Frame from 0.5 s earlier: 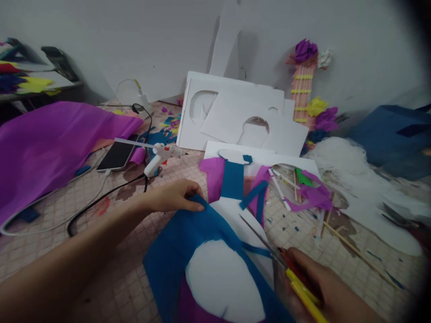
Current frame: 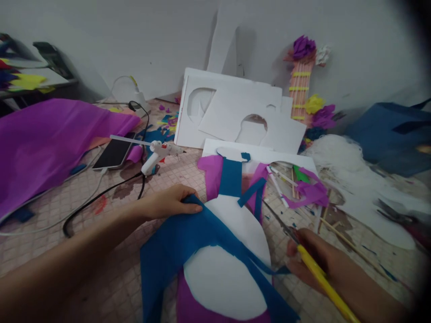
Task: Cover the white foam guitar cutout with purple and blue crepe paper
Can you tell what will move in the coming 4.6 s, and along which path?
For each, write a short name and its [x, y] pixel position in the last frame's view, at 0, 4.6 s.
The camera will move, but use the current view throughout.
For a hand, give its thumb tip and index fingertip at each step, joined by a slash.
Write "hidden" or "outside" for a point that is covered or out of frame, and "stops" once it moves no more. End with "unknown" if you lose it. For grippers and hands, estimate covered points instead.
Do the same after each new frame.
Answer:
yellow and red scissors: [298, 246] [286, 284]
blue crepe paper sheet: [187, 233] [183, 242]
left hand: [205, 211]/[196, 213] [194, 214]/[202, 210]
right hand: [283, 261]/[286, 253] [286, 311]/[296, 322]

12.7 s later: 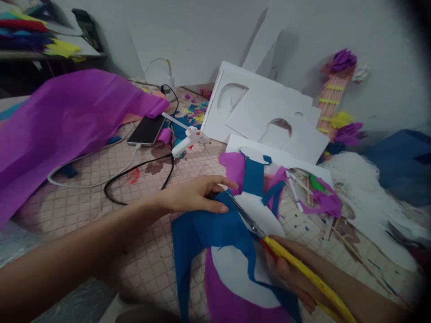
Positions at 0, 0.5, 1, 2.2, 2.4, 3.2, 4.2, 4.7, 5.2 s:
yellow and red scissors: hidden hidden [267, 236] [387, 185] [367, 186] [383, 221] stops
blue crepe paper sheet: [207, 228] [209, 226] [208, 225] [362, 187] [352, 195] stops
long blue crepe paper strip: hidden hidden [261, 280] [275, 240] [276, 238] [302, 250] [301, 243] [323, 240] [319, 248]
white foam guitar cutout: [244, 251] [244, 251] [244, 251] [244, 251] [244, 251] [244, 251] [240, 235] [255, 233] [242, 229]
left hand: [233, 213]/[242, 190] [231, 206]/[236, 190] [228, 205]/[234, 188] [232, 221]/[241, 207] [228, 216]/[236, 219] [260, 209]/[263, 213] [253, 187]/[247, 178] [258, 176]/[257, 173] [257, 172]/[262, 177]

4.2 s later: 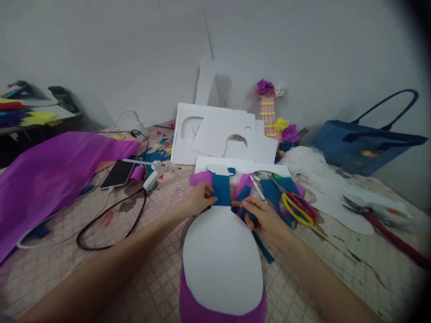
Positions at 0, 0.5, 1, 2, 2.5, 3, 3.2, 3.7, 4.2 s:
long blue crepe paper strip: [258, 239] [265, 230] [261, 238] [272, 255] [277, 262] [280, 261] [279, 255] hidden hidden
white foam guitar cutout: [222, 249] [231, 242] [219, 242] [230, 222] [249, 218] [251, 215] [250, 216] [255, 222] [260, 230]
guitar-shaped purple crepe paper: [192, 310] [192, 310] [192, 310] [192, 310] [192, 310] [218, 273] [219, 273] [217, 279] [204, 268]
left hand: [218, 200]/[212, 193] [215, 190]/[214, 187] [214, 187]/[219, 190] [207, 177]/[211, 179] [216, 191]/[216, 196] [203, 196]/[201, 198] [197, 193]/[198, 190] [206, 185]/[205, 192] [225, 212]/[225, 206]
right hand: [243, 201]/[245, 209] [258, 195]/[261, 203] [247, 195]/[248, 203] [252, 201]/[254, 208] [259, 202]/[256, 206] [263, 200]/[266, 204] [264, 201]/[268, 205] [269, 200]/[273, 204] [275, 201]/[272, 198]

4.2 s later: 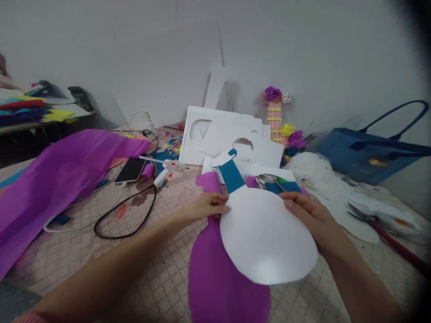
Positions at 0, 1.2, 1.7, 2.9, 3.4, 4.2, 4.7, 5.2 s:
long blue crepe paper strip: hidden [303, 232] hidden hidden hidden [285, 210] [284, 216] [269, 222]
white foam guitar cutout: [264, 230] [268, 255] [273, 250] [333, 216] [310, 229] [275, 249] [270, 260] [268, 256]
guitar-shaped purple crepe paper: [219, 274] [219, 274] [219, 274] [233, 254] [249, 191] [242, 182] stops
left hand: [232, 210]/[232, 205] [242, 212]/[249, 180] [241, 211]/[250, 189] [224, 210]/[226, 211] [257, 162]/[261, 166] [209, 192]/[207, 196] [239, 230]/[243, 217] [229, 229]/[239, 213]
right hand: [281, 202]/[277, 199] [271, 223]/[256, 201] [281, 174]/[273, 180] [335, 173]/[330, 172] unknown

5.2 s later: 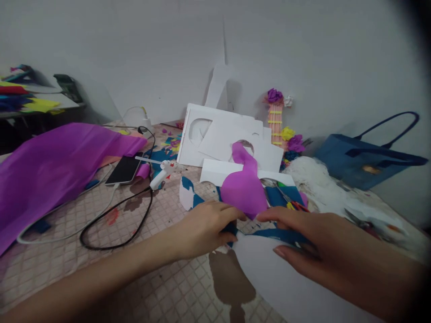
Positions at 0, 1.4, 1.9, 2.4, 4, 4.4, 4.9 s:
long blue crepe paper strip: [279, 235] [266, 239] [295, 259] [290, 254] hidden [284, 250] [283, 243]
left hand: [233, 240]/[245, 223] [233, 243]/[242, 236] [229, 239]/[241, 239] [231, 237]/[243, 239] [176, 200]/[179, 198] [221, 227]/[230, 219] [244, 227]/[252, 232]
right hand: [275, 244]/[254, 222] [289, 245]/[275, 254] unknown

